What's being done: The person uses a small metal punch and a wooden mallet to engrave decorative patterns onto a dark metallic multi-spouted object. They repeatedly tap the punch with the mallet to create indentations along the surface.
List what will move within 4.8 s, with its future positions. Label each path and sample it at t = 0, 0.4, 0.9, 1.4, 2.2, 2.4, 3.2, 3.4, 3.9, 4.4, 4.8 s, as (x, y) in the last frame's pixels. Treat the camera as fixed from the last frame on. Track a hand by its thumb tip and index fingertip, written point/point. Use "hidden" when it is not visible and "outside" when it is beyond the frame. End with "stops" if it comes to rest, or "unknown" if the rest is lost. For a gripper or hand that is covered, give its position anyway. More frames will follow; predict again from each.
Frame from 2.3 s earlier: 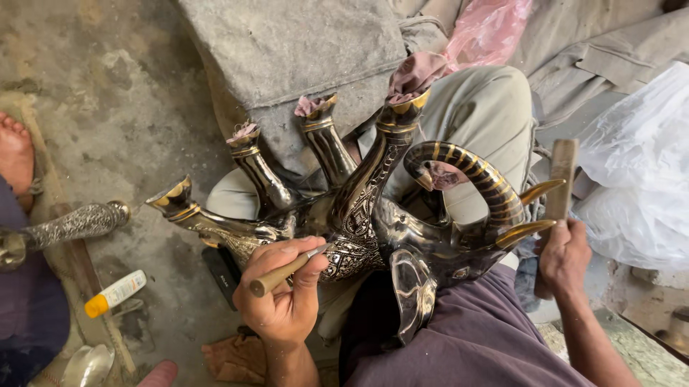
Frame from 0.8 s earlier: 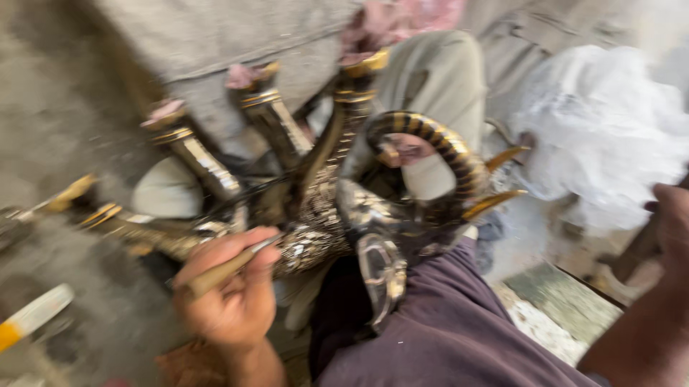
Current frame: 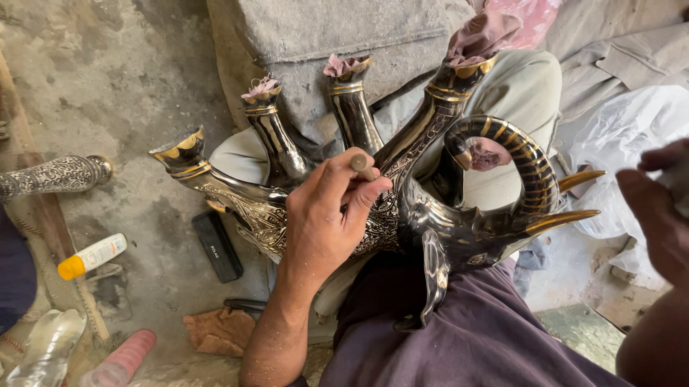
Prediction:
small metal punch: (365, 169) (380, 163) (371, 171) (364, 167) (371, 182) (377, 182) (390, 177) (390, 184) (387, 195) (384, 174) (427, 187)
wooden bar mallet: (678, 185) (545, 69) (511, 107) (522, 72) (557, 98) (552, 107) (555, 114) (558, 122) (577, 149) (613, 191) (549, 218)
left hand: (388, 180)/(371, 155) (390, 182)/(380, 153) (388, 175)/(374, 159) (388, 178)/(368, 170) (388, 187)/(374, 167) (389, 192)/(380, 162) (397, 196)/(393, 170) (397, 199)/(392, 169) (397, 205)/(398, 173) (398, 194)/(388, 171) (412, 204)/(438, 170)
right hand: (631, 183)/(643, 171) (600, 117)/(608, 76) (582, 95)/(565, 51) (573, 103)/(566, 56) (590, 101)/(567, 75) (578, 119)/(554, 87) (563, 136)/(569, 112) (569, 143)/(570, 116) (589, 151)/(579, 125) (590, 220)/(628, 188) (514, 277)/(566, 205)

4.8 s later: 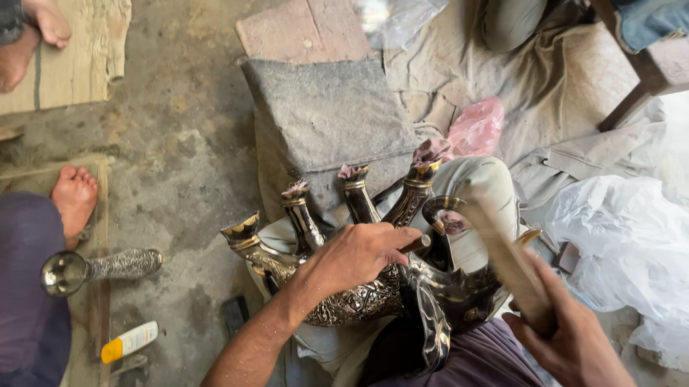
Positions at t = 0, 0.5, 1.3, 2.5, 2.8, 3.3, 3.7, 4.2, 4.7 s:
small metal punch: (413, 245) (414, 251) (408, 242) (378, 184) (377, 194) (378, 196) (376, 210) (376, 196) (379, 207)
wooden bar mallet: (517, 269) (466, 262) (473, 261) (446, 163) (417, 167) (414, 154) (396, 182) (393, 164) (451, 180)
left hand: (405, 259)/(418, 232) (400, 253)/(424, 239) (387, 246)/(412, 243) (403, 197)/(388, 194) (399, 200)/(389, 202) (398, 200)/(388, 202) (392, 197)/(382, 192) (396, 198)/(386, 199) (399, 202)/(388, 193)
right hand: (505, 324)/(526, 257) (477, 312)/(491, 260) (479, 307)/(494, 264) (487, 155)/(485, 150) (486, 172)/(474, 153) (496, 171)/(493, 147) (476, 188)/(473, 160) (484, 166)/(473, 148) (485, 167)/(481, 155)

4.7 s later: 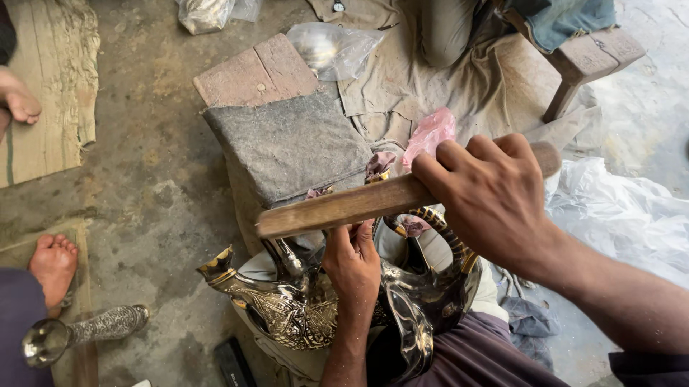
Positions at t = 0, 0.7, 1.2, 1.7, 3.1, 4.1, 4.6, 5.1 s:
small metal punch: (351, 229) (350, 233) (366, 208) (363, 204) (366, 214) (370, 203) (388, 207) (384, 205)
wooden bar mallet: (409, 193) (396, 196) (378, 165) (387, 158) (378, 178) hidden hidden hidden
left hand: (369, 222)/(358, 215) (362, 217)/(347, 213) (381, 213)/(367, 202) (379, 211)/(367, 209) (376, 210)/(364, 208) (388, 208)/(371, 204) (402, 216)/(384, 211) (395, 215)/(379, 210)
right hand: (437, 177)/(431, 167) (460, 184)/(450, 169) (452, 183)/(446, 156) (461, 169)/(454, 154) (446, 143)/(448, 142) unknown

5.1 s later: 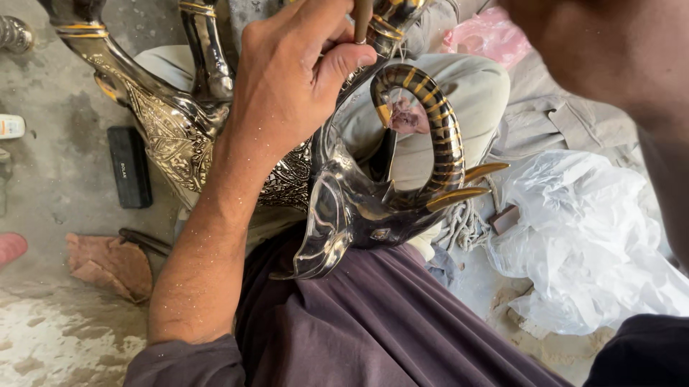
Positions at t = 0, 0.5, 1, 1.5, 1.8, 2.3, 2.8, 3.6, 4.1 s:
small metal punch: (362, 24) (355, 35) (384, 61) (381, 50) (368, 62) (354, 54) (350, 59) (373, 65) (408, 78)
wooden bar mallet: hidden hidden hidden (604, 38) (507, 40) (448, 35) (395, 31) (597, 54) (588, 80)
left hand: (370, 54)/(347, 26) (369, 59)/(342, 40) (364, 89)/(381, 38) (363, 75)/(388, 27) (362, 76)/(370, 36) (361, 88)/(351, 34) (362, 87)/(350, 33) (367, 97)/(367, 51) (379, 98)/(407, 56)
right hand: outside/(563, 14) (571, 11)/(562, 21) (583, 16)/(571, 17) (583, 37)/(572, 27) (588, 46)/(577, 32) (579, 42)/(563, 31) (574, 50)/(570, 29) (569, 78)/(592, 45) (551, 102)/(577, 63)

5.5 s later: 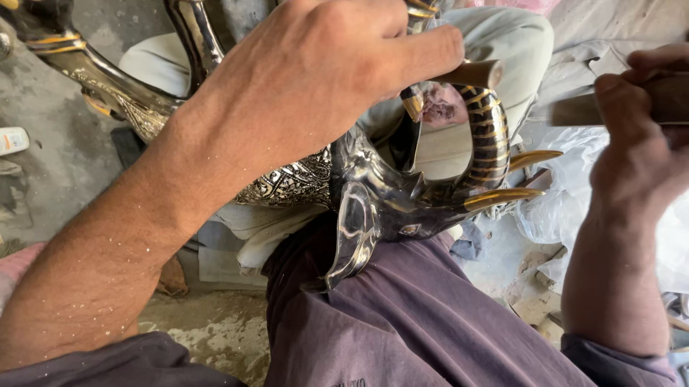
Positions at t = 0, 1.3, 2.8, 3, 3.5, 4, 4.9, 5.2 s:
small metal punch: (461, 73) outside outside outside outside outside outside outside
wooden bar mallet: (635, 105) (628, 53) (657, 16) (605, 11) (612, 18) (605, 25) (673, 96) (682, 34)
left hand: (405, 40)/(436, 44) (387, 25)/outside (394, 16)/outside (389, 16)/outside (379, 18)/outside (377, 4)/outside (363, 92)/(354, 62) (353, 13)/outside
right hand: (613, 93)/(660, 46) (556, 115)/(601, 105) (633, 62)/(654, 48) (633, 53)/(672, 31) (629, 57)/(662, 30) (621, 77)/(648, 48) (579, 134)/(601, 120) (589, 102)/(630, 70)

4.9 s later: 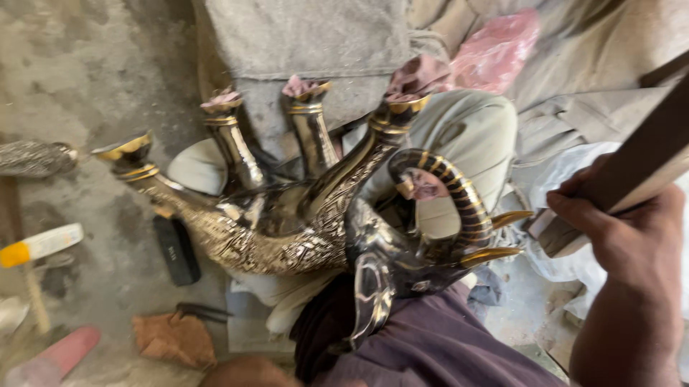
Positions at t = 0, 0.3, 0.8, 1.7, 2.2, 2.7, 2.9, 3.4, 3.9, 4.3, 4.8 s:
small metal punch: (351, 132) (321, 135) (358, 116) (375, 114) (369, 109) (372, 102) (374, 105) (377, 123) (376, 112) (380, 117) (380, 115)
wooden bar mallet: (630, 172) (623, 129) (602, 24) (460, 61) (379, 27) (619, 29) (591, 33) (434, 73) (580, 36) (509, 34) (555, 49)
left hand: (374, 202)/(366, 183) (363, 149)/(341, 129) (385, 125)/(363, 112) (395, 121)/(372, 120) (390, 120)/(369, 114) (389, 125)/(370, 104) (391, 126)/(370, 107) (391, 135)/(378, 94) (388, 137)/(376, 100) (386, 139)/(377, 102) (388, 142)/(381, 93)
right hand: (559, 202)/(576, 189) (560, 180)/(590, 153) (568, 116)/outside (577, 69)/outside (569, 74)/outside (549, 61)/outside (549, 71)/(572, 7) (578, 79)/(557, 17) (541, 75)/(561, 18) (534, 75)/(556, 13) (553, 98)/(565, 28)

